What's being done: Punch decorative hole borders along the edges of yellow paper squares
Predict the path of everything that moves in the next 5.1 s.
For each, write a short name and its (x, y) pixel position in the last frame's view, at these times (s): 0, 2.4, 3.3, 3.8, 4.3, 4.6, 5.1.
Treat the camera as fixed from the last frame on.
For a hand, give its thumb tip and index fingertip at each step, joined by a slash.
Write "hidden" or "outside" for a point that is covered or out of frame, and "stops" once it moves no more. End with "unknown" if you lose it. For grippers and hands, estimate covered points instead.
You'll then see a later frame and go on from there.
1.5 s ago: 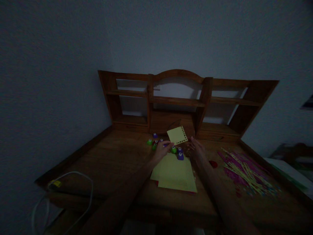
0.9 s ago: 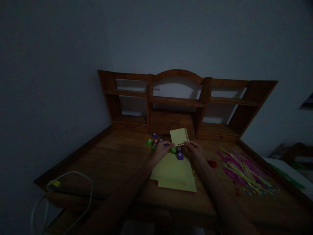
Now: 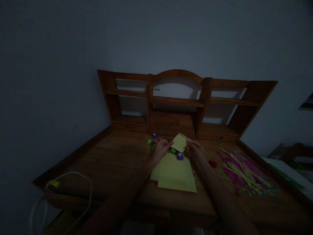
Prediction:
yellow paper square with punched border: (180, 142) (194, 136) (193, 136) (193, 136) (193, 136) (194, 135) (187, 139)
red craft punch: hidden (168, 148) (168, 148) (168, 148) (168, 148) (168, 148) (170, 134)
left hand: (173, 142)/(169, 147) (151, 149)/(150, 145) (214, 190)/(210, 190) unknown
right hand: (188, 142)/(188, 143) (196, 141)/(197, 142) unknown

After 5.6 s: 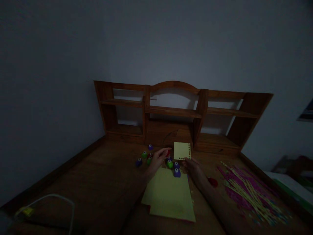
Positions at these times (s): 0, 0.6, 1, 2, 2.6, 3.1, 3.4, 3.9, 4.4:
yellow paper square with punched border: (182, 151) (188, 149) (186, 149) (188, 149) (191, 149) (188, 153) (187, 154) stops
green craft punch: (170, 164) (170, 164) (170, 164) (171, 153) (172, 157) (176, 161) stops
left hand: (168, 151)/(170, 148) (166, 158)/(169, 158) (167, 166)/(173, 160) (173, 158)/(172, 151) (177, 161)/(174, 152) (180, 168)/(180, 160) (180, 170)/(178, 162) (180, 169)/(179, 162) (179, 166)/(178, 162)
right hand: (185, 159)/(185, 158) (191, 157)/(192, 158) (191, 158)/(192, 157) (188, 159)/(189, 157) (188, 158)/(189, 154) (186, 160)/(186, 156) (185, 161)/(185, 158) stops

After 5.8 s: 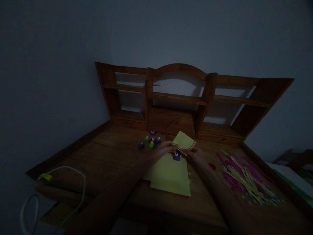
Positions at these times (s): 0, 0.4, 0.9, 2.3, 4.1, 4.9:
left hand: (178, 147)/(179, 147) (178, 147)/(179, 147) (178, 146)/(179, 147) (176, 144)/(177, 146) (173, 143)/(174, 142) (174, 142)/(174, 142)
right hand: (182, 150)/(182, 148) (182, 151)/(182, 148) (182, 151)/(181, 149) (182, 148)/(183, 154) (183, 149)/(184, 155) (183, 149)/(185, 156)

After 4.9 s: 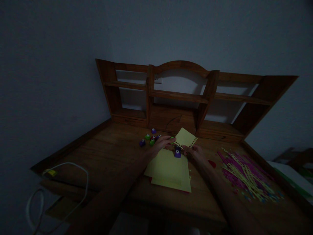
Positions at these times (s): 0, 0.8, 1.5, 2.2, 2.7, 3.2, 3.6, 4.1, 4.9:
yellow paper square with punched border: (185, 138) (188, 136) (206, 134) (203, 134) (201, 134) (199, 134) (192, 134) (189, 136) (188, 137)
green craft punch: (173, 140) (169, 138) (174, 148) stops
purple craft punch: (178, 154) (178, 154) (178, 154) (177, 151) (175, 141) (172, 140) (176, 141) stops
left hand: (175, 140)/(175, 140) (172, 135)/(173, 134) (174, 149)/(178, 149) (180, 154)/(182, 149) (175, 142)/(178, 138) (175, 137)/(177, 134) (179, 145)/(178, 142) (179, 143)/(179, 140) (179, 142)/(178, 140)
right hand: (184, 146)/(185, 153) (185, 144)/(186, 148) (201, 139)/(201, 143) (198, 140)/(198, 144) (196, 140)/(196, 143) (195, 140)/(195, 144) (189, 142)/(189, 144) (187, 144)/(185, 145) (186, 145)/(184, 146)

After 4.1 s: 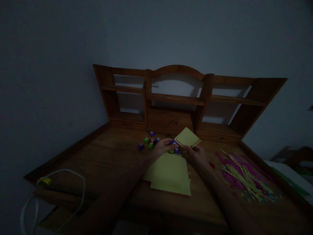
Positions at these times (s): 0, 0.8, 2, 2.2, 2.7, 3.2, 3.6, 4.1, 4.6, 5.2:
yellow paper square with punched border: (187, 138) (186, 140) (185, 141) (185, 141) (185, 141) (185, 141) (185, 142) (185, 145) stops
right hand: (185, 146)/(184, 147) (184, 147)/(183, 149) (183, 149)/(184, 157) (183, 149)/(184, 157) (183, 149)/(185, 157) (183, 149)/(184, 157) (182, 150)/(184, 158) (181, 150)/(180, 148) (181, 150)/(180, 151) (181, 150)/(180, 150)

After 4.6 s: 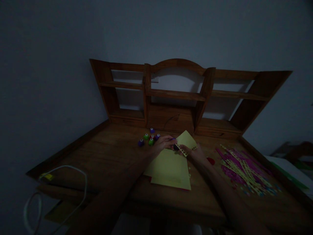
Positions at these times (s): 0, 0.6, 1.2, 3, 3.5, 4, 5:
yellow paper square with punched border: (186, 142) (186, 142) (187, 142) (187, 141) (187, 140) (187, 139) (184, 134)
purple craft punch: (174, 140) (173, 139) (173, 139) (166, 140) (167, 140) (166, 139) hidden
right hand: (181, 146)/(181, 147) (181, 146)/(181, 146) (182, 145)/(181, 146) (183, 146)/(183, 141) (183, 144)/(184, 141) (184, 144)/(184, 142) (186, 141)/(186, 144)

